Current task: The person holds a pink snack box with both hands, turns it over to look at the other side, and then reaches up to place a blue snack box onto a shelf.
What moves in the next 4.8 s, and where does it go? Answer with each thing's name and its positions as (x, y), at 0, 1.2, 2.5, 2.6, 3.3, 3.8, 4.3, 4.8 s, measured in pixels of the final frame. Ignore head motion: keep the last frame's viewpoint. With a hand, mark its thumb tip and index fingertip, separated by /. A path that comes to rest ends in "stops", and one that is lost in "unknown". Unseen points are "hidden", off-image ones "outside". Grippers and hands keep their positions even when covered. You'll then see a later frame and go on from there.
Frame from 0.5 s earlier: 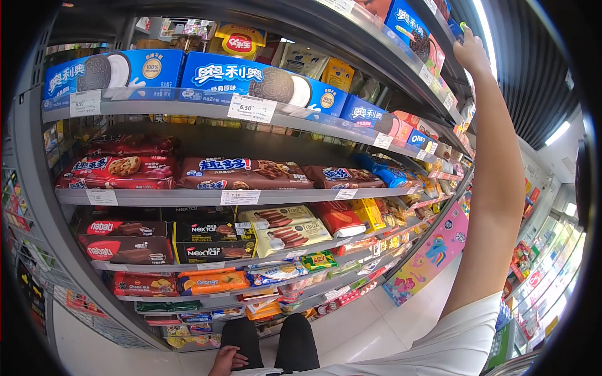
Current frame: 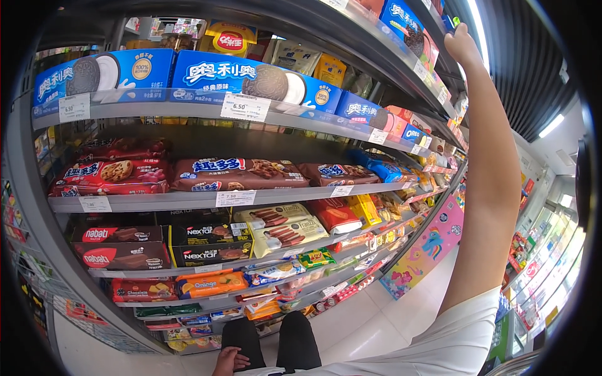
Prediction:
blue and brown Oreo snack box: (451, 23) (448, 24) (432, 253) (406, 279) (290, 361) (287, 356) stops
left hand: (236, 350)/(241, 350) (237, 350)/(242, 348) (237, 355)/(239, 357) (238, 356)/(240, 358) (259, 342)/(269, 349) (272, 352)/(271, 352) (264, 347)/(268, 350) (264, 347)/(267, 351)
right hand: (452, 33)/(460, 28) (458, 39)/(449, 14) (431, 281)/(449, 271) (408, 304)/(426, 294) (314, 361)/(309, 360) (309, 350)/(307, 350) (307, 346)/(306, 348) (307, 345)/(305, 347)

